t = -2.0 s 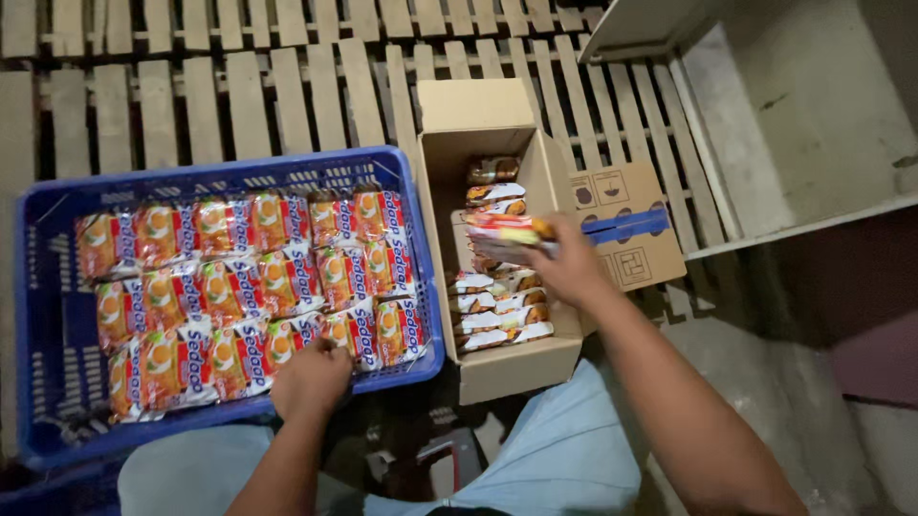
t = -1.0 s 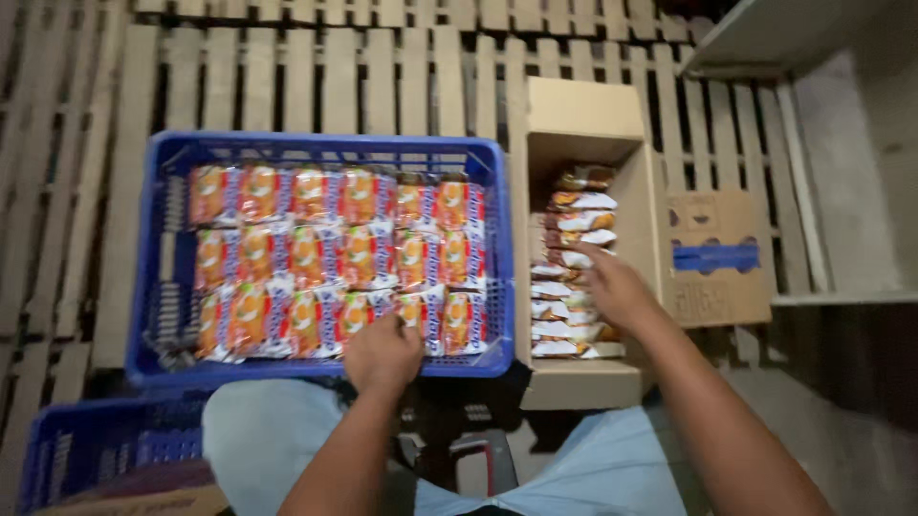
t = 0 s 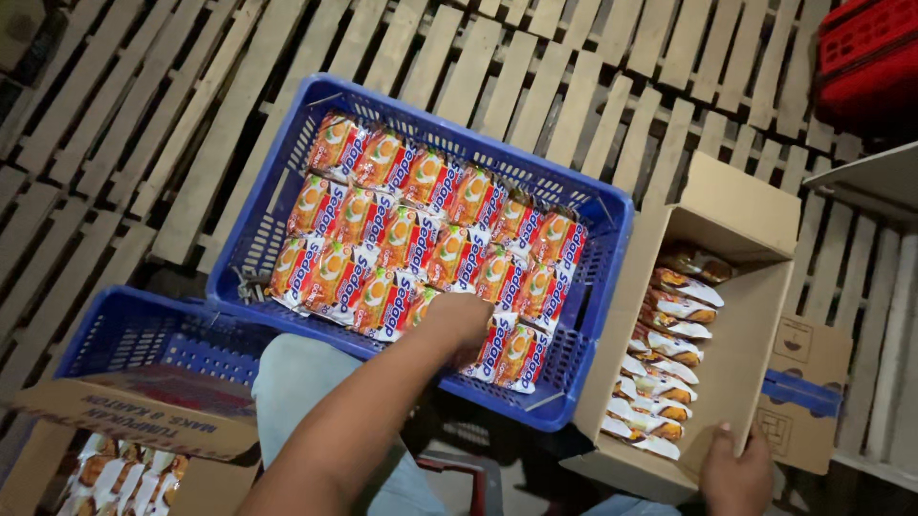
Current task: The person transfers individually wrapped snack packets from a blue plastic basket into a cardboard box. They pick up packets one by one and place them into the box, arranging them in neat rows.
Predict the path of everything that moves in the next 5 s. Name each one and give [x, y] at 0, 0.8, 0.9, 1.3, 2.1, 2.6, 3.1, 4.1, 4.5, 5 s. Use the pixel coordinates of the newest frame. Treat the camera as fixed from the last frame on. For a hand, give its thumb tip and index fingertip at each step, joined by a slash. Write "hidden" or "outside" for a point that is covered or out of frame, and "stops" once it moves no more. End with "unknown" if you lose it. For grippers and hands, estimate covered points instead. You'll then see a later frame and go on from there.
orange and white Sedaap noodle packet: [485, 344] [494, 323] [513, 332] [555, 450] [658, 299] [620, 310] [651, 330] stops
orange and white Sedaap noodle packet: [426, 311] [426, 311] [426, 311] [426, 311] [426, 311] [426, 311] [426, 311] [425, 326] [437, 322] [533, 380]
left hand: [455, 358]/[478, 327] [475, 297]/[476, 275] [494, 300]/[499, 299] [569, 417]/[586, 396] [476, 353]/[456, 356] [469, 354]/[451, 359] [471, 351]/[455, 355] [440, 320]/[426, 299] [434, 330]/[436, 323] [527, 335]/[527, 330]
right hand: [725, 427]/[732, 426] [716, 428]/[758, 421] [679, 432]/[735, 433] outside/[565, 471] [665, 312]/[674, 289] [613, 322]/[612, 317] [705, 407]/[731, 372] [717, 430]/[754, 412] [716, 429]/[745, 400] [576, 458]/[609, 437]

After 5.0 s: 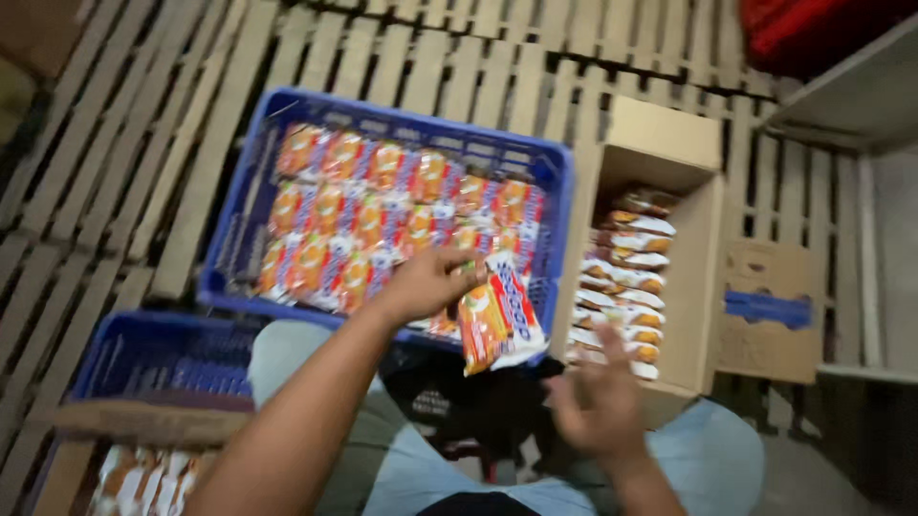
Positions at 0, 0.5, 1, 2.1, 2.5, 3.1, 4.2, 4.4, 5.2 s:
orange and white Sedaap noodle packet: [499, 315] [659, 304] [610, 222] [608, 250] stops
orange and white Sedaap noodle packet: [426, 228] [426, 228] [426, 228] [426, 228] [426, 228] [430, 235] [516, 357] [528, 389] [611, 364]
left hand: [485, 275]/[489, 275] [479, 329]/[466, 310] [461, 327]/[452, 323] [465, 316]/[448, 321] [464, 322]/[455, 321] [402, 258]/[428, 200] [501, 352]/[518, 307] [532, 365]/[543, 327] [583, 349]/[583, 326]
right hand: [553, 384]/[576, 354] [695, 356]/[685, 314] [630, 255]/[598, 214] [690, 291]/[705, 254] [692, 337]/[722, 321] [703, 340]/[722, 326] [567, 374]/[581, 318] [546, 398]/[555, 333] [630, 384]/[637, 321]

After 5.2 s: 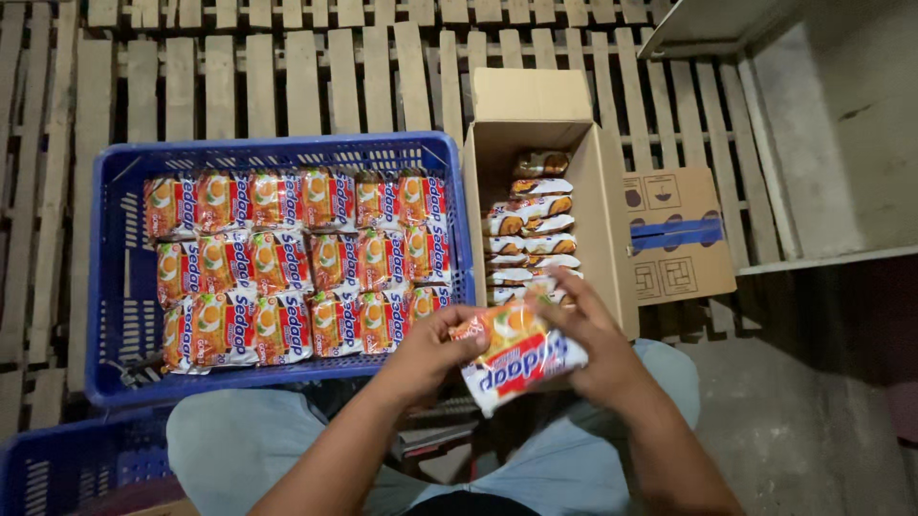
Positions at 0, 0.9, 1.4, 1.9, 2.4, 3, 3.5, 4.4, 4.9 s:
orange and white Sedaap noodle packet: [516, 353] [528, 169] [503, 214] [501, 200] [501, 214] stops
orange and white Sedaap noodle packet: [327, 199] [327, 199] [327, 199] [327, 199] [327, 199] [327, 199] [326, 191] [424, 340] [542, 288]
left hand: [489, 344]/[490, 317] [333, 332]/[323, 346] [334, 343]/[324, 349] [332, 339]/[326, 344] [333, 332]/[326, 329] [311, 248]/[312, 248] [336, 206]/[330, 208] [417, 362]/[397, 311] [370, 328]/[353, 323]
right hand: [542, 364]/[528, 305] [557, 188]/[539, 155] [508, 220]/[497, 220] [511, 209]/[498, 173] [597, 286]/[627, 259] [618, 294]/[635, 273] [613, 288]/[627, 271] [445, 417]/[439, 373] [588, 319]/[564, 285]

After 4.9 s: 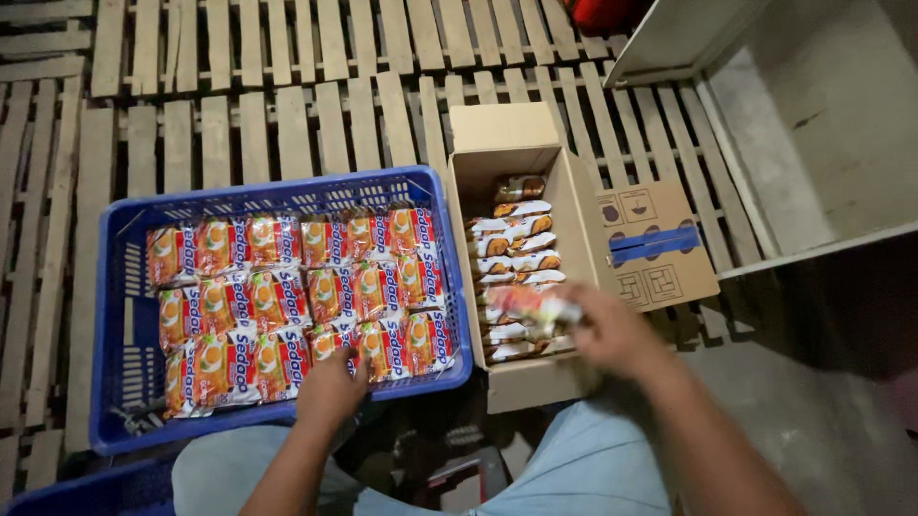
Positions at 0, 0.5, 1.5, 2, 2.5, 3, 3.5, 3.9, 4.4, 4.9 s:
orange and white Sedaap noodle packet: [531, 304] [478, 191] [484, 214] stops
left hand: [369, 358]/[353, 355] [370, 357]/[359, 365] [365, 359]/[361, 363] [365, 359]/[360, 363] [266, 283]/[271, 282] [270, 261]/[258, 252] [303, 248]/[311, 240] [341, 246]/[333, 217] [335, 223]/[335, 224] [338, 251]/[322, 221]
right hand: [576, 329]/[551, 299] [492, 202]/[476, 182] [524, 212]/[507, 169] [589, 311]/[601, 271] [604, 310]/[609, 283] [616, 312]/[621, 286] [612, 314]/[620, 286] [606, 312]/[609, 284] [602, 310]/[612, 286] [599, 307]/[607, 288]

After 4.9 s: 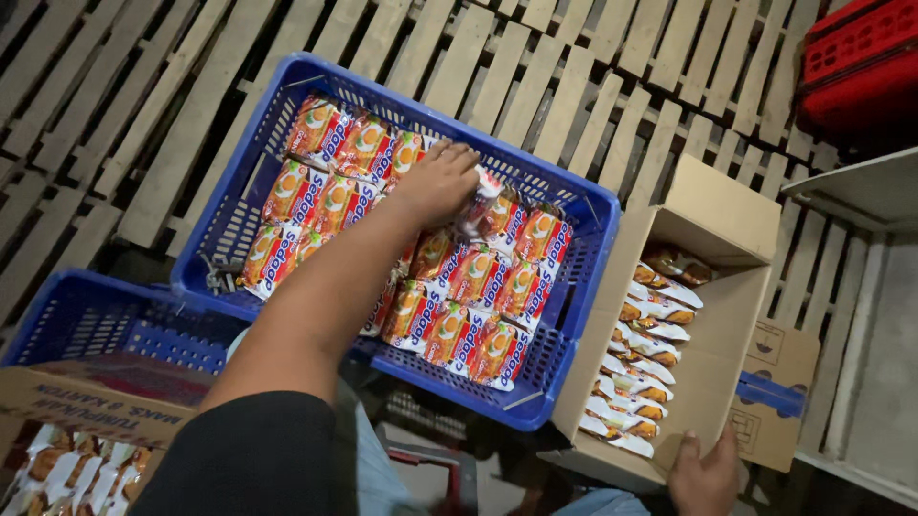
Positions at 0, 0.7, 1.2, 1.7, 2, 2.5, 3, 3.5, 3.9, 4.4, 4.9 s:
orange and white Sedaap noodle packet: [480, 198] [537, 364] [558, 458] [683, 396] [709, 267] [631, 250] [632, 251] [646, 246] [655, 250] stops
left hand: [473, 221]/[474, 182] [507, 347]/[486, 335] [535, 423]/[522, 401] [449, 345]/[435, 334] [447, 341]/[424, 345] [441, 342]/[424, 345] [441, 343]/[423, 344] [440, 340]/[426, 341] [441, 345]/[428, 339] [456, 265]/[466, 266] [516, 204]/[511, 216]
right hand: [693, 435]/[709, 420] [587, 463]/[657, 418] [551, 515]/[557, 504] [712, 453]/[739, 414] [738, 314]/[741, 265] [638, 249]/[633, 243] [626, 242]/[629, 235] [649, 257]/[643, 231] [686, 413]/[732, 407] [690, 421]/[704, 417] [695, 438]/[708, 433]

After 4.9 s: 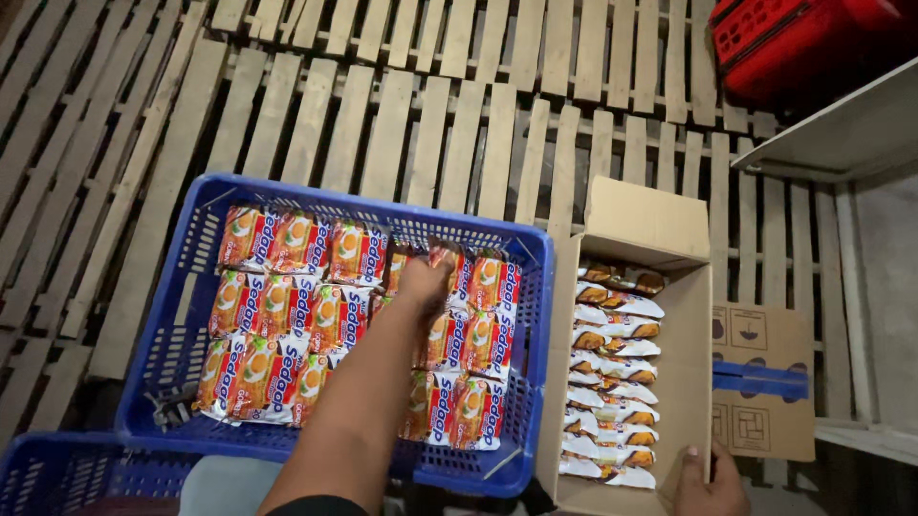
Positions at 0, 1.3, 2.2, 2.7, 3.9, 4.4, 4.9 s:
orange and white Sedaap noodle packet: [449, 268] [492, 502] [622, 473] [616, 471] [628, 476] stops
orange and white Sedaap noodle packet: [493, 282] [493, 282] [493, 282] [493, 282] [493, 282] [492, 274] [481, 264]
left hand: [449, 260]/[449, 272] [478, 514]/[472, 439] [391, 408]/[381, 403] [390, 409]/[381, 406] [413, 337]/[411, 335] [477, 275]/[470, 259] [471, 271]/[461, 257]
right hand: [693, 451]/[707, 441] outside [655, 507]/[626, 473] [648, 498]/[620, 474] [672, 462]/[691, 433] [679, 463]/[685, 437] [679, 461]/[687, 435]

